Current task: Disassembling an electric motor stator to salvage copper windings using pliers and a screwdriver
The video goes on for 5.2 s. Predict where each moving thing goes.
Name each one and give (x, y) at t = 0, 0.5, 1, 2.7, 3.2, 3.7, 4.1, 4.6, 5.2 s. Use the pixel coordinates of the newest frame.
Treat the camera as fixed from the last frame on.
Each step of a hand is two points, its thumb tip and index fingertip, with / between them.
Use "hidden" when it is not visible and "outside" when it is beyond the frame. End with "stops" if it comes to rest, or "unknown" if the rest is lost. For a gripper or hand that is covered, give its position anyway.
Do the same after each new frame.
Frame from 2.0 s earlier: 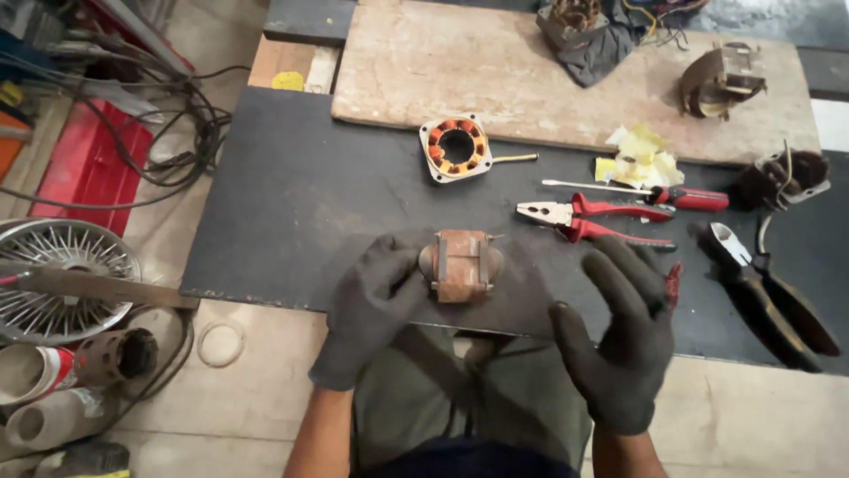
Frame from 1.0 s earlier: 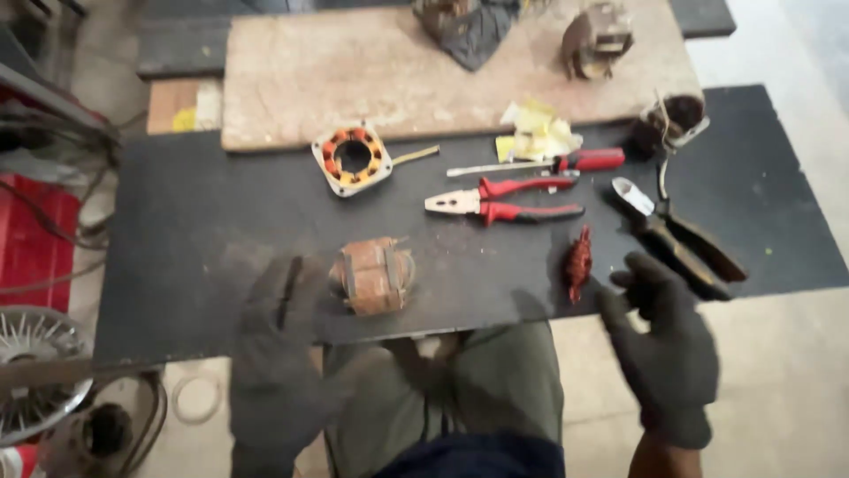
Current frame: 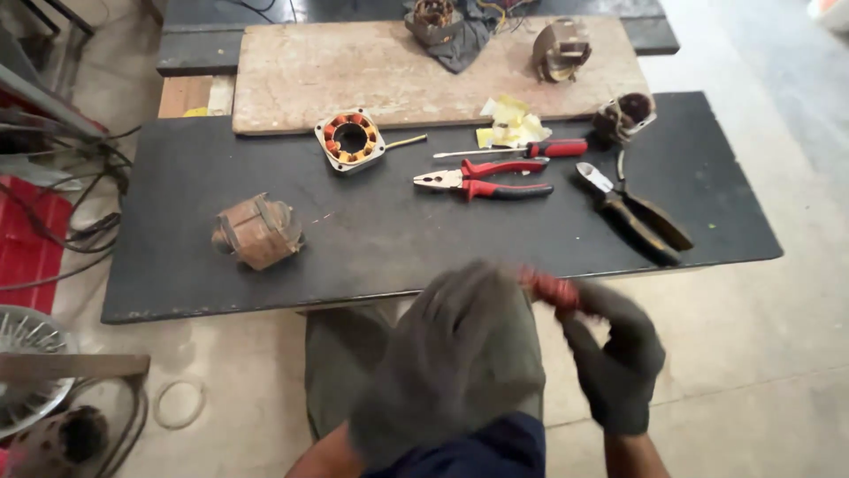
bundle of wound copper wire: (550, 288) (530, 396) (520, 348) (501, 401) (496, 357) (526, 375) (513, 473) outside outside
left hand: (536, 386)/(504, 279) (513, 398)/(524, 345) (439, 375)/(470, 366) (481, 457)/(477, 461) (460, 470)/outside (472, 460)/(482, 449) (468, 455)/(467, 455) (459, 435)/(455, 442) (467, 439)/(470, 437)
right hand: (565, 318)/(592, 297) (557, 382)/(542, 340) (545, 356)/(525, 364) (557, 374)/(552, 382) (546, 377)/(549, 374) (570, 395)/(563, 404) (568, 423)/(562, 440) (531, 460)/(539, 456) outside

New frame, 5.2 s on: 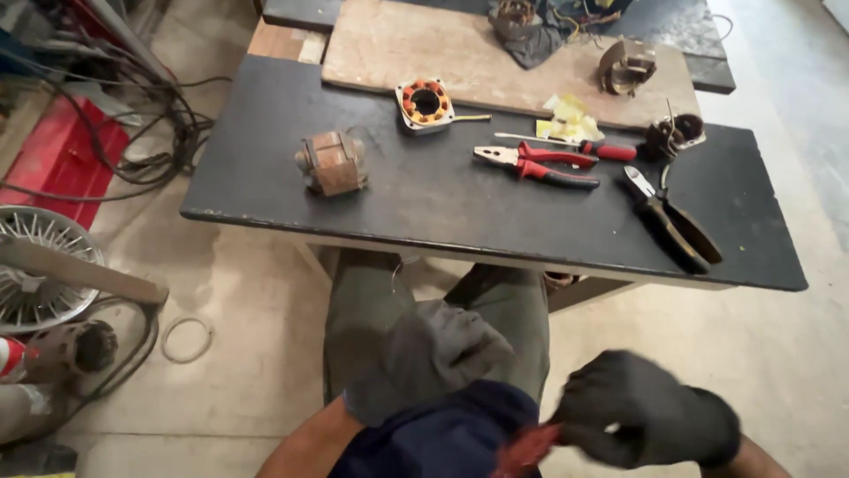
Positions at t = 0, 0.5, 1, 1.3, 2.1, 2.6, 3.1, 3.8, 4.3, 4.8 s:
bundle of wound copper wire: (527, 450) (532, 307) (502, 424) (520, 395) (507, 417) (517, 289) (512, 281) (485, 315) (458, 203) (424, 197)
left hand: (499, 354)/(500, 357) (470, 365)/(462, 374) (486, 352)/(498, 357) (476, 354)/(491, 360) (474, 320)/(471, 304) (502, 309)/(497, 299) (480, 257)/(475, 277) (446, 294)/(477, 260) (439, 201)/(436, 201) (401, 166)/(412, 129)
right hand: (583, 421)/(614, 430) (578, 354)/(571, 353) (547, 400)/(552, 400) (571, 367)/(579, 383) (550, 381)/(550, 385) (546, 313)/(548, 309) (544, 288)/(523, 293) (520, 284)/(516, 289) (483, 197)/(491, 207) (440, 213)/(465, 226)

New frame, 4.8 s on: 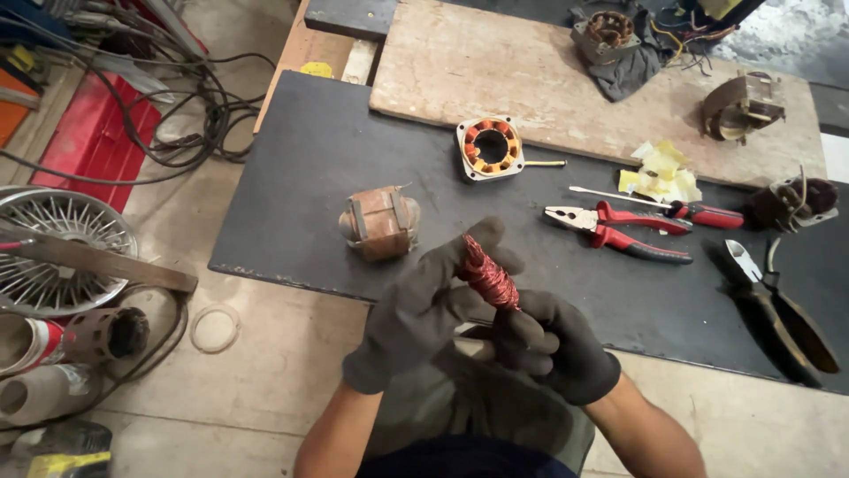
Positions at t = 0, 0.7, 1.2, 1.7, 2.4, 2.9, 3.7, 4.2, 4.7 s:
rusty brown motor stator: (379, 223) (379, 223) (386, 223) (479, 264) (528, 277) (528, 277) (529, 272) (534, 272) (533, 278)
bundle of wound copper wire: (490, 276) (492, 252) (564, 265) (624, 275) (640, 274) (621, 255) stops
left hand: (483, 287)/(496, 228) (494, 281)/(474, 223) (421, 270)/(366, 150) (494, 297)/(451, 175) (505, 317)/(476, 217) (476, 269)/(464, 227) (511, 269)/(498, 248) (509, 269)/(512, 256) (516, 270)/(512, 274)
right hand: (513, 311)/(544, 334) (488, 252)/(474, 210) (460, 207)/(451, 237) (558, 253)/(565, 268) (600, 279)/(615, 239) (572, 310)/(571, 269) (550, 304)/(569, 280) (578, 272)/(600, 247) (570, 300)/(579, 259)

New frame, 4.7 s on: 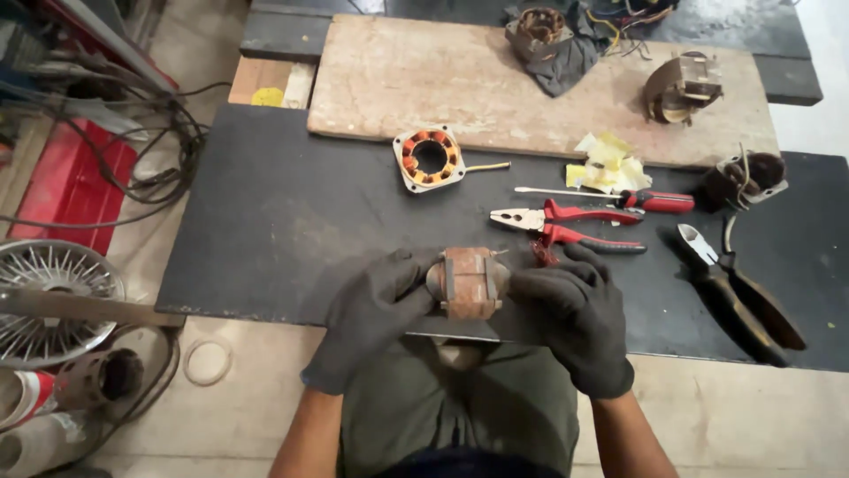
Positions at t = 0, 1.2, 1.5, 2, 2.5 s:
left hand: (440, 279)/(439, 283) (407, 282)/(400, 280) (404, 284)/(395, 292) (416, 275)/(413, 283) (431, 280)/(419, 274)
right hand: (515, 298)/(516, 257) (533, 290)/(525, 239) (560, 284)/(548, 258) (523, 289)/(516, 253) (523, 298)/(509, 258)

